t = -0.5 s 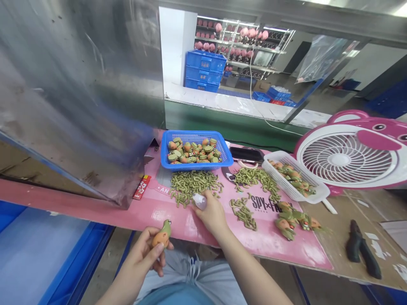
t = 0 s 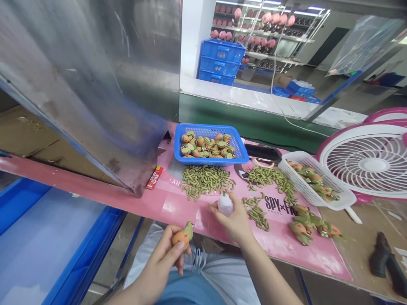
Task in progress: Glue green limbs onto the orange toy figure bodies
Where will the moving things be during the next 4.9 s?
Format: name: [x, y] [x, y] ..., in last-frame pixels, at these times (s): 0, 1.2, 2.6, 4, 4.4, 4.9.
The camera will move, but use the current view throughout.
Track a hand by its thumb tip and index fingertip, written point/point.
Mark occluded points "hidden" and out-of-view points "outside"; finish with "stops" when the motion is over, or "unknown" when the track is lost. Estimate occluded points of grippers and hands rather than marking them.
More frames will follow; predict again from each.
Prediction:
orange and green toy figure body: [182, 237] [203, 273] [220, 274] [226, 275] [222, 268] [229, 285]
translucent plastic glue bottle: [225, 205] [240, 276] [258, 281] [267, 284] [268, 279] [269, 287]
small green toy limb: hidden [216, 290] [231, 295] [235, 298] [226, 284] outside
left hand: [186, 237]/[186, 238] [221, 275]/[210, 280] [215, 292]/[227, 273] [229, 296]/[230, 279] [222, 283]/[220, 271] outside/[234, 283]
right hand: [211, 205]/[219, 204] [221, 293]/[227, 274] [236, 295]/[244, 272] [249, 295]/[253, 276] [253, 278]/[257, 268] [250, 301]/[253, 276]

